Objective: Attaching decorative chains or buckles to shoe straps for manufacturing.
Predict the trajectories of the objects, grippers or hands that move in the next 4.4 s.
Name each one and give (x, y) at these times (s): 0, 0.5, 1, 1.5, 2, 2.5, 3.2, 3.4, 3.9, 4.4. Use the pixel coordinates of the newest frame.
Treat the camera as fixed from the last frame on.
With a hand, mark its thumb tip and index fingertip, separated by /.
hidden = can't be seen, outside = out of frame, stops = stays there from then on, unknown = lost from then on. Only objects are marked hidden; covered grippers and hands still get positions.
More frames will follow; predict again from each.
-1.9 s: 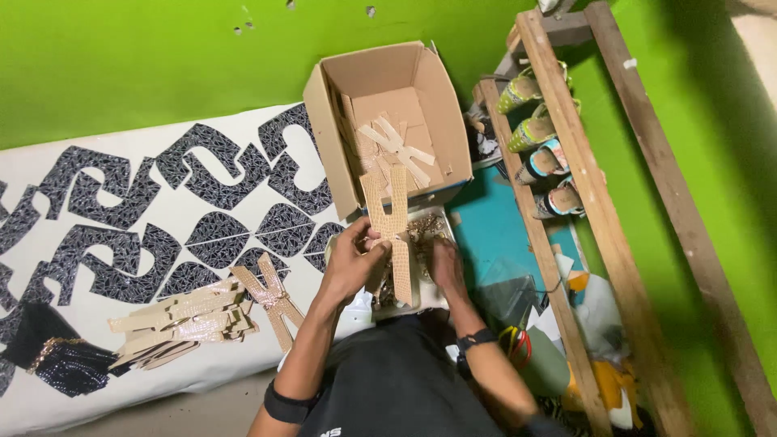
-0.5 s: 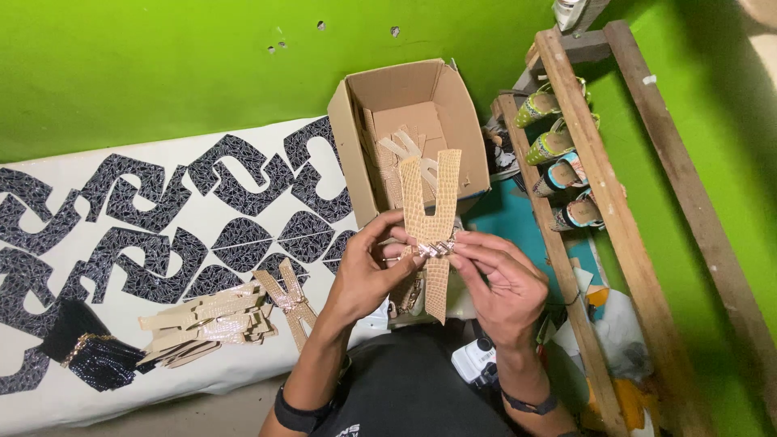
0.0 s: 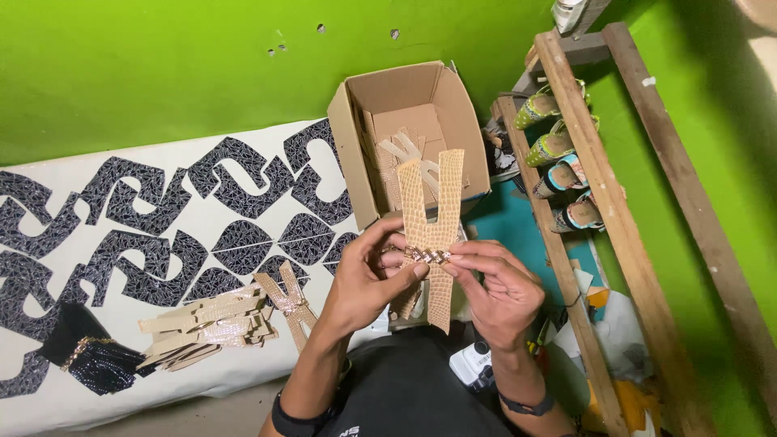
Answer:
tan textured H-shaped strap: (431, 246) (431, 252) (432, 253) (436, 256) (437, 261) (435, 261) (368, 295) (345, 311) (292, 303) (289, 291)
gold chain ornament: (429, 255) (428, 261) (429, 262) (430, 262) (425, 266) (428, 264) (371, 301) (349, 316) (295, 307) (290, 295)
left hand: (422, 269)/(417, 222) (423, 275)/(418, 227) (424, 270)/(418, 230) (429, 270)/(425, 235) (432, 278)/(428, 251) (428, 269)/(426, 250) (361, 308)/(353, 296) (343, 322)/(329, 310) (289, 312)/(280, 305) (289, 305)/(280, 295)
right hand: (446, 268)/(456, 255) (447, 273)/(456, 263) (449, 277)/(459, 264) (447, 268)/(463, 224) (449, 271)/(445, 242) (446, 270)/(447, 245) (387, 296)/(387, 276) (361, 310)/(356, 291) (305, 303)/(302, 291) (303, 293)/(305, 281)

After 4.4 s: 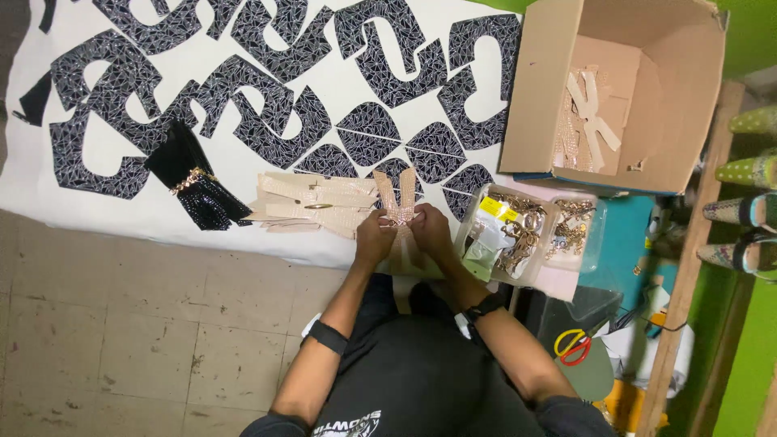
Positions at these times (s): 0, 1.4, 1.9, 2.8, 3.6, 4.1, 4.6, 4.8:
tan textured H-shaped strap: hidden hidden hidden (646, 175) (598, 226) (652, 234) (718, 254) (721, 251)
gold chain ornament: hidden hidden hidden hidden hidden (668, 250) (713, 263) (716, 260)
left hand: (394, 228)/(386, 212) (587, 206)/(589, 196) (573, 176)/(579, 163) (645, 173)/(631, 168) (599, 240)/(598, 226) (641, 254)/(643, 212) (709, 275)/(711, 223) (715, 275)/(712, 222)
right hand: (411, 222)/(417, 211) (638, 205)/(637, 201) (548, 175)/(537, 160) (674, 226)/(676, 198) (584, 253)/(586, 249) (688, 262)/(684, 246) (735, 276)/(737, 259) (738, 272)/(749, 253)

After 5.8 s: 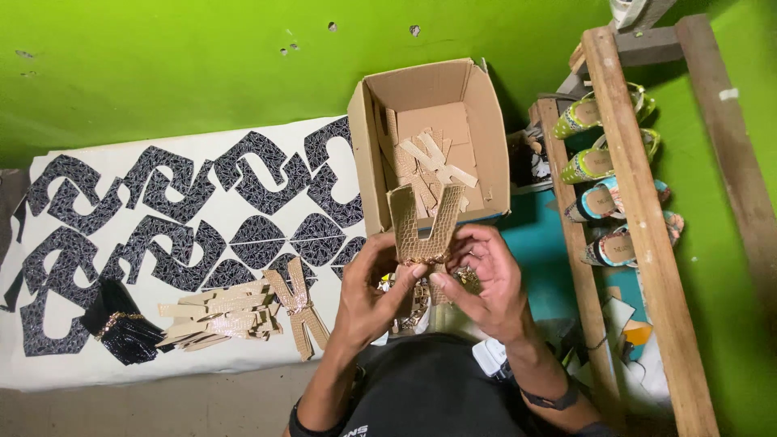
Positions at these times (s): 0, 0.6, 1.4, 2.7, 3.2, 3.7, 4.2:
tan textured H-shaped strap: (422, 251) (425, 269) (424, 311) (356, 354) (300, 312) (298, 304) (303, 309)
gold chain ornament: (422, 261) (420, 274) (424, 310) (356, 350) (310, 313) (306, 309) hidden
left hand: (422, 270)/(412, 240) (418, 287)/(408, 244) (419, 331)/(410, 284) (345, 370)/(339, 351) (302, 320)/(290, 321) (296, 318)/(279, 304) (299, 305)/(296, 292)
right hand: (438, 280)/(454, 233) (445, 287)/(436, 259) (448, 329)/(446, 291) (385, 350)/(383, 325) (316, 310)/(317, 301) (314, 301)/(319, 299) (325, 299)/(326, 291)

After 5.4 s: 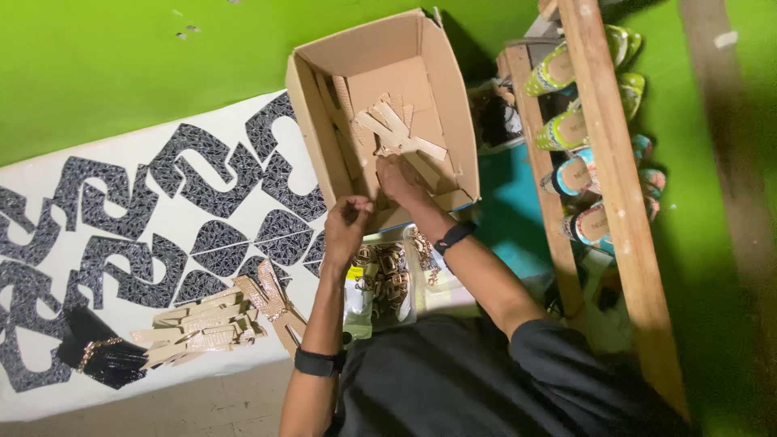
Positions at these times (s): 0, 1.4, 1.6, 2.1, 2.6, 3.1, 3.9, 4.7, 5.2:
tan textured H-shaped strap: hidden (355, 287) (357, 292) (360, 338) (355, 359) (355, 368) (347, 390) (341, 434) (298, 358)
gold chain ornament: hidden hidden (430, 272) (374, 339) (356, 361) (356, 369) (350, 389) (321, 368) (305, 356)
left hand: (369, 206)/(365, 202) (354, 298)/(357, 285) (356, 305)/(361, 291) (361, 344)/(354, 305) (356, 371)/(346, 324) (355, 379)/(347, 335) (353, 389)/(350, 363) (341, 409)/(339, 411) (304, 357)/(298, 343)
right hand: (385, 174)/(384, 174) (449, 268)/(450, 252) (435, 275)/(444, 252) (406, 340)/(402, 324) (388, 355)/(398, 326) (389, 361)/(408, 330) (379, 379)/(394, 342) (360, 418)/(373, 398) (330, 347)/(328, 309)

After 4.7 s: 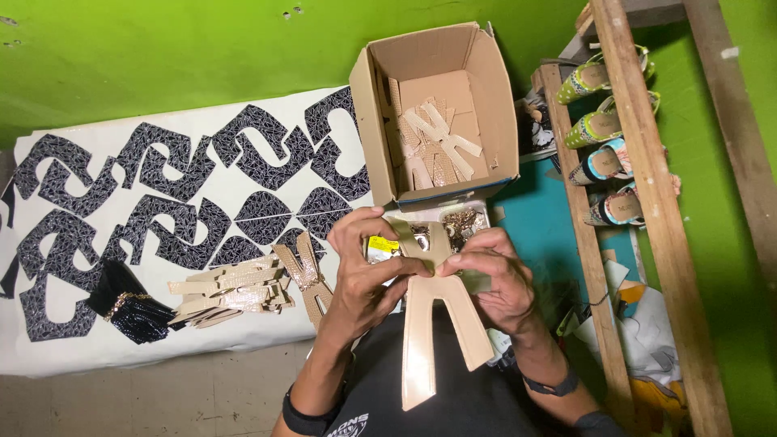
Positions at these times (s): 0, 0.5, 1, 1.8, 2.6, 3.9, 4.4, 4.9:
tan textured H-shaped strap: (432, 272) (378, 251) (312, 275) (296, 281) (293, 288) stops
cream H-shaped strap: (443, 138) (443, 138) (443, 138) (443, 138) (443, 138) (433, 154) (438, 140) (430, 151)
gold chain ornament: (395, 258) (378, 256) (316, 281) hidden (294, 292) stops
left hand: (416, 282)/(423, 268) (371, 259)/(364, 248) (310, 287)/(301, 285) (311, 308)/(301, 291) (417, 196)/(413, 186) (419, 197)/(416, 192) (416, 195)/(416, 194) (425, 168)/(410, 159)
right hand: (434, 288)/(457, 253) (390, 260)/(393, 223) (323, 280)/(322, 269) (303, 288)/(310, 268) (454, 184)/(456, 176) (445, 180)/(434, 169) (447, 163)/(443, 159) (443, 171)/(439, 160)

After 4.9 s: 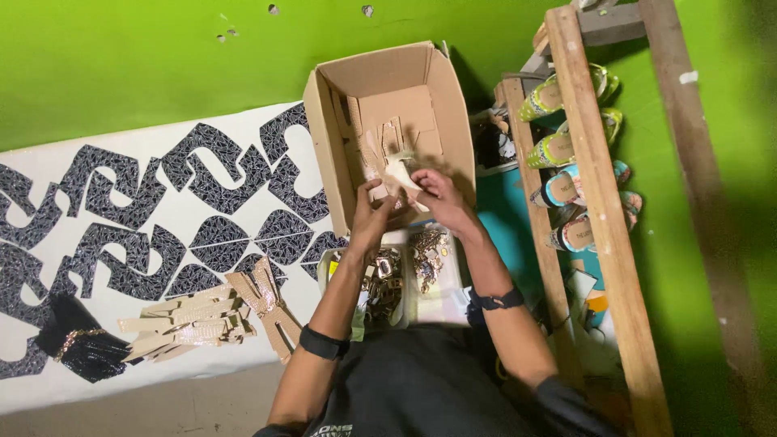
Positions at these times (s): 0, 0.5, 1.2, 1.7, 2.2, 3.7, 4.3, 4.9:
cream H-shaped strap: (401, 174) (441, 158) (364, 252) (340, 288) (312, 307) (353, 287) (345, 282) (338, 283)
left hand: (394, 195)/(380, 182) (400, 183)/(377, 169) (376, 262)/(373, 250) (346, 297)/(344, 274) (319, 319)/(319, 300) (351, 302)/(354, 284) (345, 295)/(349, 275) (339, 297)/(343, 279)
right hand: (413, 195)/(409, 183) (442, 179)/(442, 169) (428, 282)/(429, 276) (431, 283)/(427, 271) (429, 282)/(435, 267) (433, 277)/(435, 275) (430, 275)/(439, 260) (425, 271)/(428, 264)

